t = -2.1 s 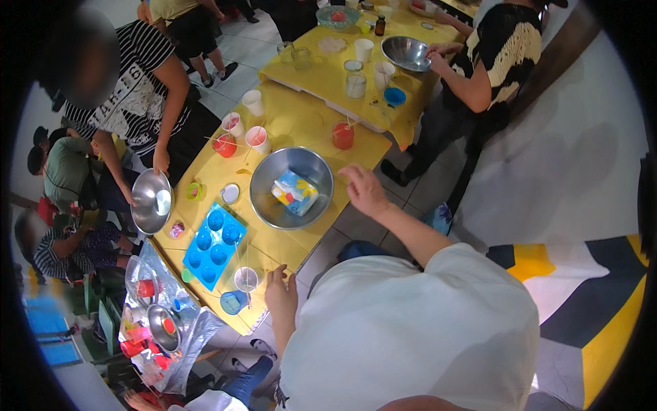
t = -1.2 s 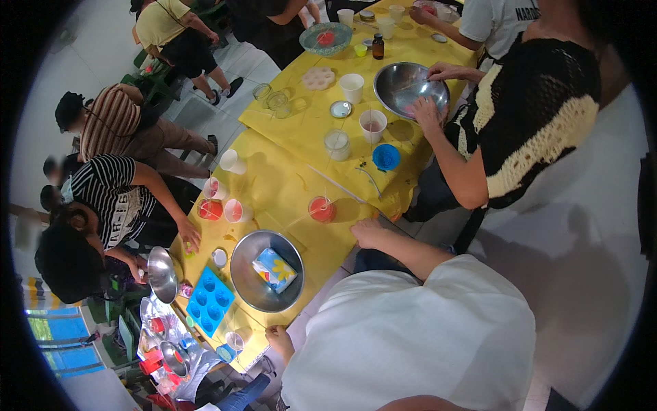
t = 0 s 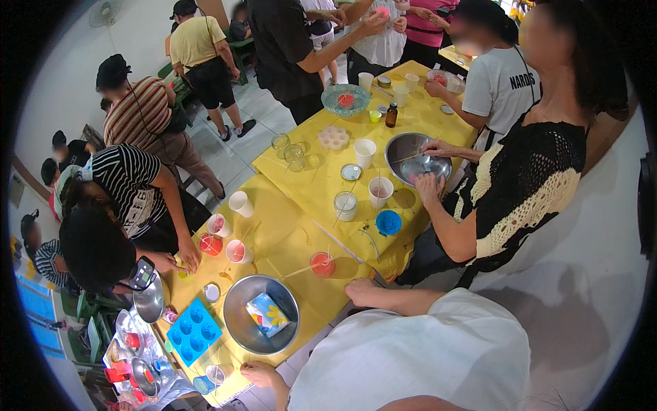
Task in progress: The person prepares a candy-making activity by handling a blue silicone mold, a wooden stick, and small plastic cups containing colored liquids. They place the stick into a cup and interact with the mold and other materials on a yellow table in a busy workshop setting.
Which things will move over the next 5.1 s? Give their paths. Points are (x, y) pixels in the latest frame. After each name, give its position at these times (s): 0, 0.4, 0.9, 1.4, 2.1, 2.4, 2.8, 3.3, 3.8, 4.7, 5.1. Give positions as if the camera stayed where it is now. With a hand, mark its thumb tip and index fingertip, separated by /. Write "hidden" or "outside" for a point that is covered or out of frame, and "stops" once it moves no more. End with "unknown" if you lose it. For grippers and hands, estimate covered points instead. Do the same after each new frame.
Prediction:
left hand: (246, 364)/(246, 366) (248, 361)/(245, 364) (251, 358)/(248, 357) (262, 367)/(263, 366) (297, 401)/(295, 401) (285, 399)/(286, 397) (284, 402)/(282, 400) (282, 399)/(279, 397) (283, 397)/(281, 396) stops
right hand: (356, 297)/(353, 294) (358, 296)/(357, 288) (358, 290)/(357, 280) (349, 295)/(349, 280) (347, 297)/(353, 284) (348, 294)/(350, 283) (351, 291)/(355, 278) (340, 280)/(350, 259) (347, 278)/(354, 256) (396, 275)/(408, 267) (421, 244)/(427, 232)

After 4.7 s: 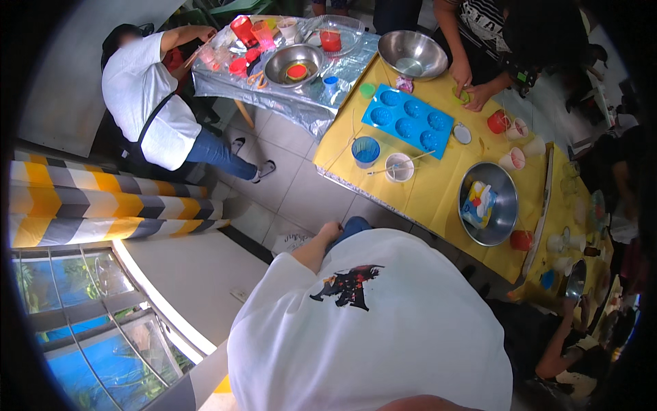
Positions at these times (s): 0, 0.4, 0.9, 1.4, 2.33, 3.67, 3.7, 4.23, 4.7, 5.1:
left hand: (343, 233)/(341, 231) (341, 229)/(340, 227) (342, 230)/(340, 228) (349, 230)/(347, 227) (347, 230)/(345, 226) (365, 196)/(362, 193) (365, 196)/(361, 193) (343, 231)/(340, 227) (344, 233)/(341, 229) (310, 200)/(306, 200)
right hand: (501, 297)/(505, 304) (519, 308)/(525, 309) (543, 305)/(548, 302) (555, 303)/(558, 299) (554, 299)/(557, 296) (416, 268)/(416, 262) (417, 268)/(417, 261) (426, 278)/(425, 274) (428, 271)/(427, 267) (428, 269)/(427, 264)

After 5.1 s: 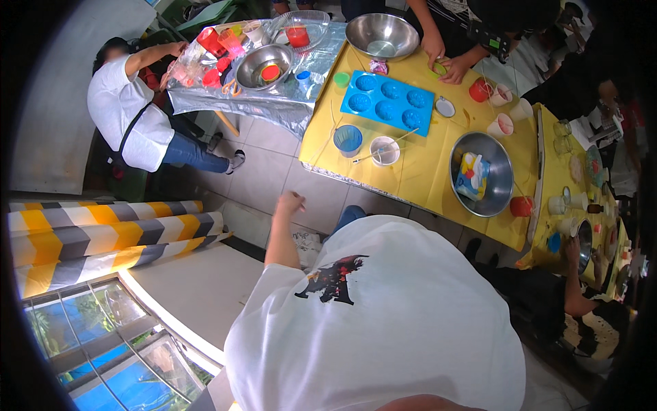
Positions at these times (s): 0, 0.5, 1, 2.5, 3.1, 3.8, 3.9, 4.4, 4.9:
translucent blue plastic cup: (348, 140) (348, 140) (373, 117) (572, 234) (561, 222) (551, 216) (549, 217) (546, 216) (556, 227)
left hand: (304, 198)/(301, 198) (348, 158)/(352, 121) (368, 136)/(353, 89) (563, 240)/(566, 211) (557, 241)/(557, 201) (546, 234)/(569, 210) (544, 232)/(567, 210) (543, 231)/(566, 209) (553, 244)/(565, 212)
right hand: (433, 247)/(431, 243) (433, 239)/(430, 234) (435, 238)/(433, 234) (589, 246)/(584, 235) (565, 250)/(579, 236) (556, 261)/(570, 247) (561, 257)/(578, 249) (559, 250)/(582, 243) (579, 239)/(573, 222)

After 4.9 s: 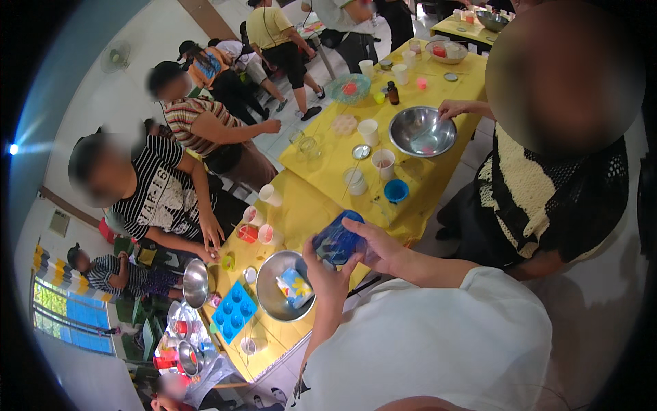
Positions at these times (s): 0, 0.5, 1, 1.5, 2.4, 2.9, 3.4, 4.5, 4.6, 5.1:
translucent blue plastic cup: (339, 238) (328, 266) (324, 230) (326, 265) (244, 355) stops
left hand: (353, 253)/(312, 236) (326, 252)/(334, 238) (312, 252)/(323, 240) (344, 279)/(296, 258) (254, 353)/(235, 351) (260, 364)/(239, 358) (264, 363)/(261, 362) stops
right hand: (346, 219)/(340, 209) (336, 289)/(319, 251) (326, 246)/(327, 204) (339, 233)/(322, 251) (288, 313)/(284, 306) (315, 338)/(309, 328) (331, 326)/(330, 316) stops

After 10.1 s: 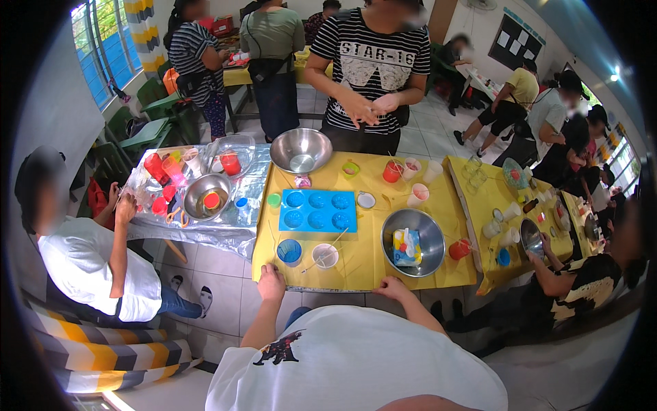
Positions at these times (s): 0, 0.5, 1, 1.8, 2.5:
left hand: (277, 273)/(274, 269) (277, 273)/(274, 269) (275, 253)/(267, 260) (261, 359)/(298, 340) outside

